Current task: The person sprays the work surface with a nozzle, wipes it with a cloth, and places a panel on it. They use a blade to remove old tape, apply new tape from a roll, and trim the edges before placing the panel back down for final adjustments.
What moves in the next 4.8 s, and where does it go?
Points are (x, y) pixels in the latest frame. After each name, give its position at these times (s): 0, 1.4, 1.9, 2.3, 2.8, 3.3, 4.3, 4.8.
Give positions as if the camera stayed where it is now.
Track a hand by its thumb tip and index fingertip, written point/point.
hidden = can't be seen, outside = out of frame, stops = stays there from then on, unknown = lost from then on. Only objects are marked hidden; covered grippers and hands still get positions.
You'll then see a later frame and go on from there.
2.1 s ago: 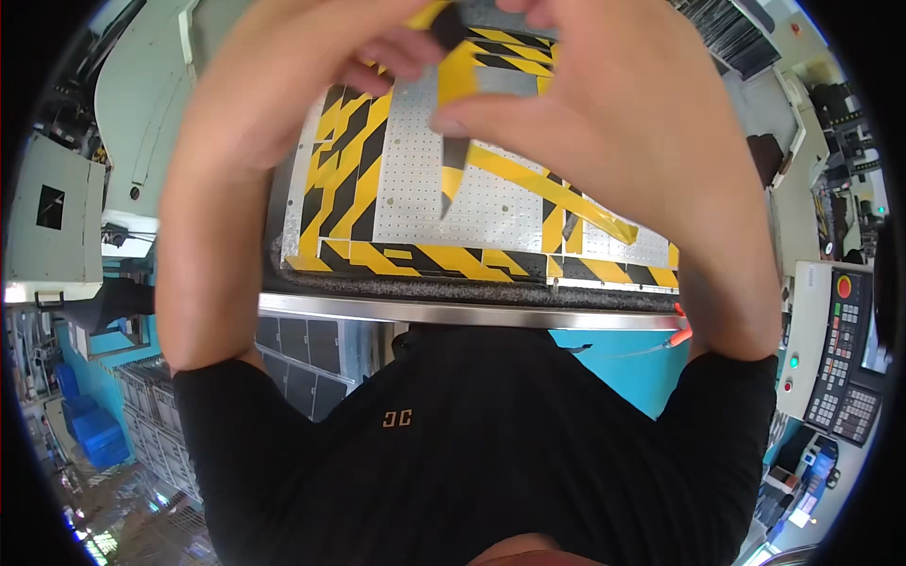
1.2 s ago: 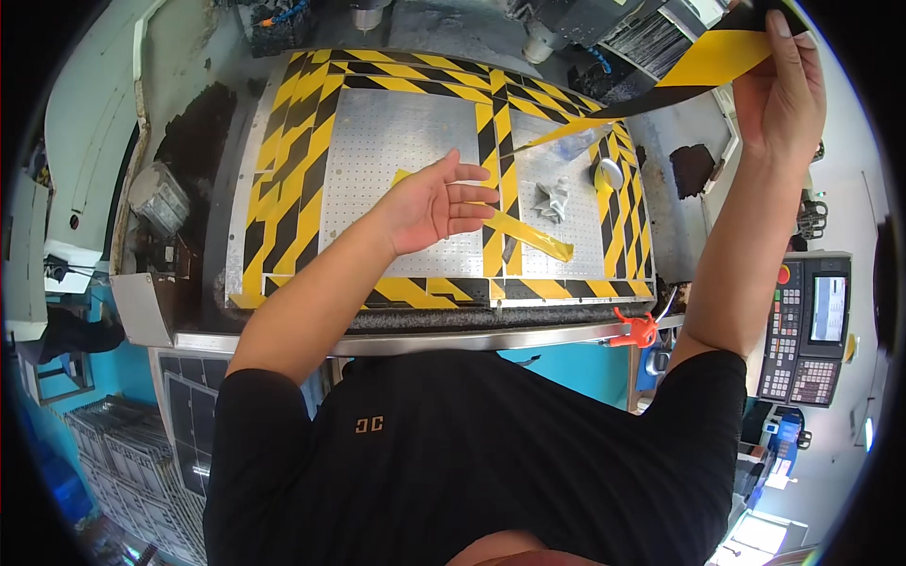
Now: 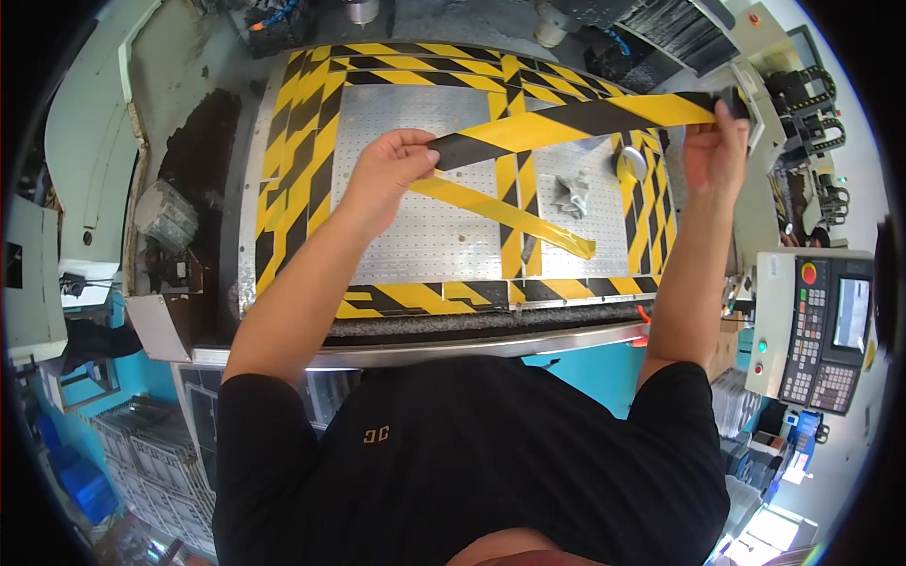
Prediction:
yellow-black striped tape strip: (580, 120) (432, 91) stops
left hand: (433, 154)/(431, 140) (340, 96)/(336, 93) (343, 103)/(338, 101) (341, 104)/(336, 102) (336, 104)/(331, 104) (336, 104)/(331, 102) (403, 111)/(386, 88) (383, 111)/(351, 92)
right hand: (719, 104)/(727, 105) (514, 98)/(521, 98) (512, 106)/(522, 108) (509, 107)/(523, 106) (507, 106)/(521, 104) (506, 110)/(520, 106) (501, 111)/(518, 104) (506, 111)/(529, 95)

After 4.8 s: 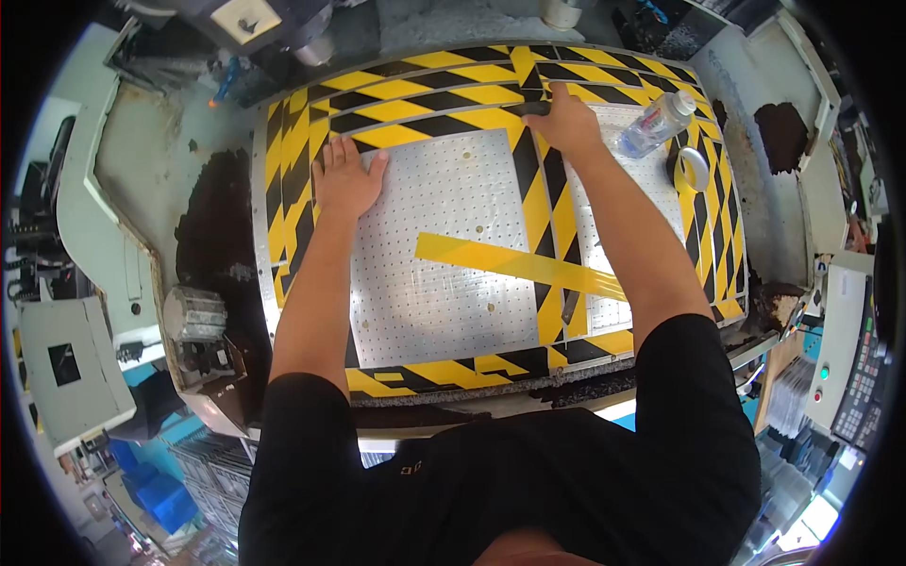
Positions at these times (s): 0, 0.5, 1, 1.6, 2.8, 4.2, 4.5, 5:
yellow-black striped tape strip: (529, 266) (529, 266) (529, 266) (535, 265) (553, 254) (539, 262) stops
small metal blade: (569, 307) (569, 307) (569, 307) (569, 307) (569, 307) (513, 113) stops
left hand: (383, 152)/(344, 134) (537, 144)/(500, 103) (348, 173)/(321, 147) (365, 172)/(329, 153) (470, 240)/(460, 183) (471, 269)/(469, 255) stops
right hand: (531, 121)/(556, 94) (554, 194)/(570, 163) (571, 248)/(587, 219) (623, 276)/(628, 261) (656, 271)/(668, 275) (511, 122)/(519, 111) stops

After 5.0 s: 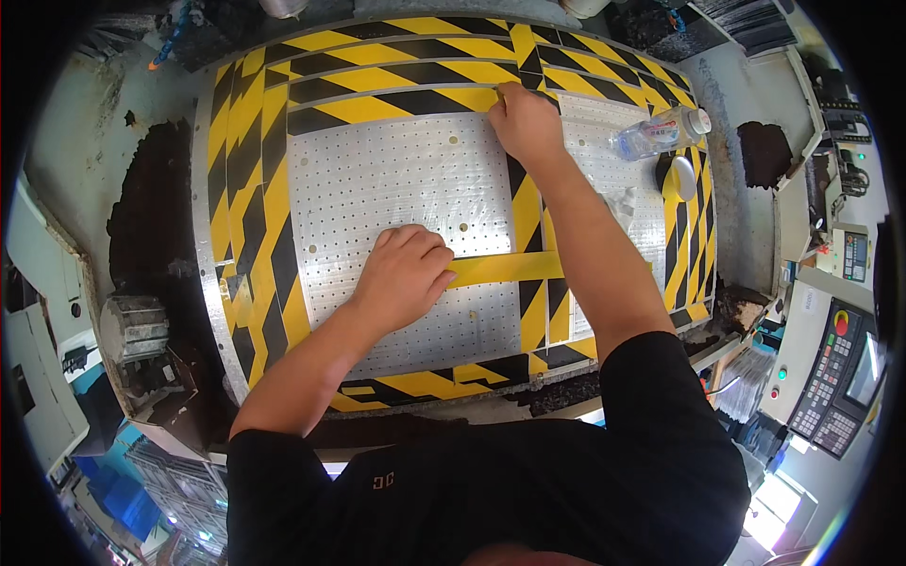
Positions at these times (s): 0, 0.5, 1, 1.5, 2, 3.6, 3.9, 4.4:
yellow-black striped tape strip: (521, 266) (537, 265) (509, 254) (482, 259) (547, 311) stops
small metal blade: (501, 96) (535, 171) stops
black gridded panel: hidden hidden hidden hidden hidden (282, 489) (294, 476) (267, 511)
small striped tape offcut: hidden (530, 98) (515, 61) (441, 136) (296, 210) hidden hidden hidden
left hand: (447, 276)/(445, 260) (460, 283)/(455, 272) (404, 239)/(398, 220) (380, 235)/(378, 215) (309, 248)/(300, 209) (135, 354)/(116, 330) (268, 534)/(254, 546) outside/(278, 560)
right hand: (498, 103)/(504, 94) (550, 141)/(558, 136) (543, 63)/(543, 68) (458, 149)/(482, 142) (298, 248)/(321, 251) (592, 253)/(589, 244) (589, 327)/(588, 330) (460, 453)/(445, 430)

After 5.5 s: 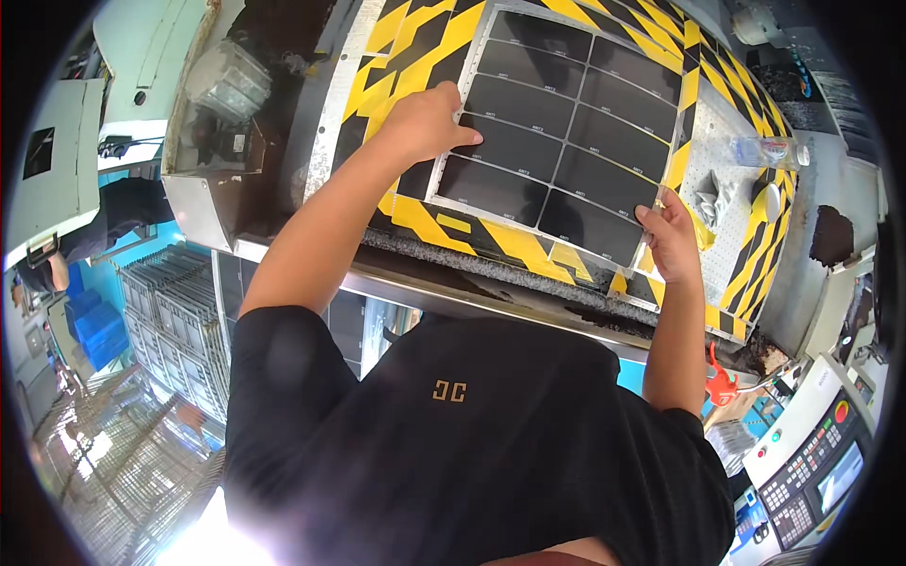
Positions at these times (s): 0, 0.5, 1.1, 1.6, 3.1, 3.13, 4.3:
yellow-black striped tape strip: (679, 207) (679, 207) (679, 207) (679, 207) (679, 207) (679, 207) (633, 162)
black gridded panel: (563, 139) (561, 140) (563, 127) (561, 124) (557, 124) (558, 124) (249, 341)
left hand: (475, 140)/(449, 107) (471, 141)/(449, 106) (468, 143)/(449, 108) (468, 143)/(447, 110) (464, 142)/(443, 108) (464, 142)/(443, 107) (256, 414)/(257, 395)
right hand: (639, 209)/(641, 185) (634, 208)/(635, 190) (632, 209)/(630, 192) (630, 203)/(628, 192) (628, 192)/(640, 188) (629, 192)/(640, 187) (693, 237)/(700, 223)

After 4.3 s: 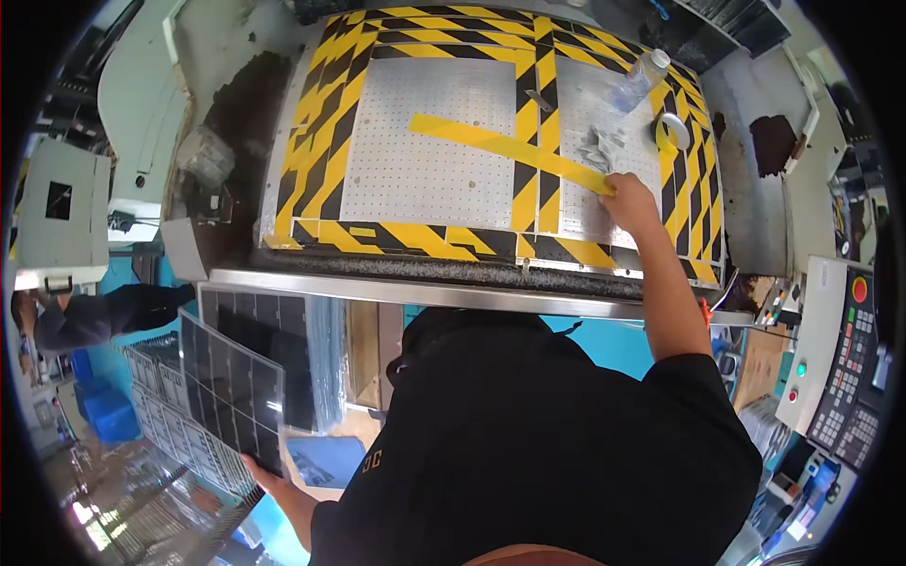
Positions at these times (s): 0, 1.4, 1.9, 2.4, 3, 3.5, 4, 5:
yellow-black striped tape strip: (517, 150) outside (477, 22) (492, 64) (475, 71) (457, 78) (452, 38) (460, 61)
black gridded panel: (234, 389) (213, 336) (213, 336) (213, 336) (213, 336) (213, 336) hidden hidden
left hand: (240, 454)/(243, 440) (480, 195)/(471, 142) (389, 145)/(392, 114) (346, 159)/(347, 148) (317, 158)/(322, 142) (317, 119)/(311, 108) (352, 45)/(348, 43) (375, 63)/(370, 64)

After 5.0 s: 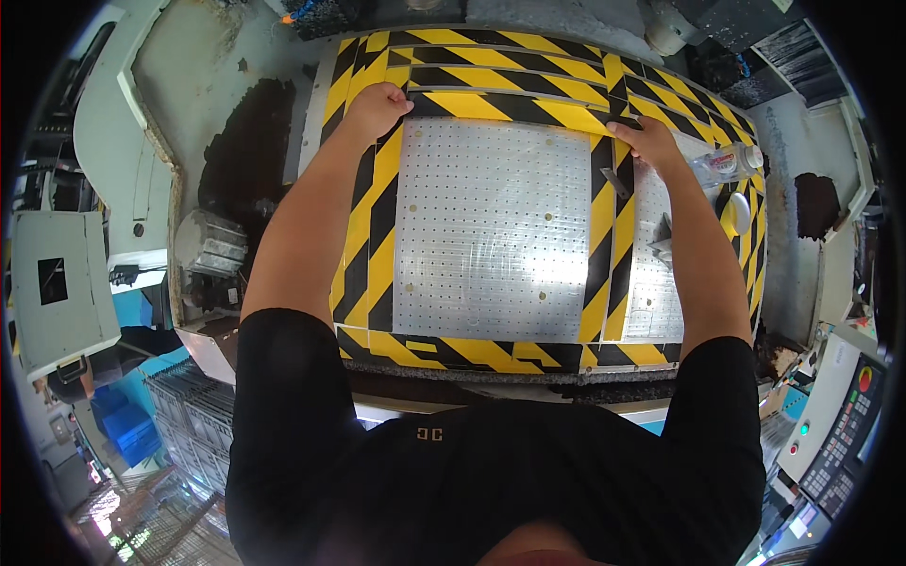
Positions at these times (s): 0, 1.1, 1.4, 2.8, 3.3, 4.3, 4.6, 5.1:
small metal blade: (614, 181) (614, 181) (614, 181) (612, 177) (607, 128) (595, 152) (587, 179) (587, 179)
small black tape offcut: hidden hidden hidden hidden hidden (620, 130) (622, 129) (532, 218)
left hand: (409, 106)/(402, 105) (406, 112)/(396, 107) (406, 112)/(393, 107) (399, 135)/(388, 105) unknown
right hand: (609, 123)/(627, 133) (602, 127)/(624, 130) (600, 126)/(628, 131) (610, 185)/(626, 172) (603, 141)/(611, 136) (592, 160)/(599, 159) (636, 133)/(647, 136) (539, 224)/(539, 218)

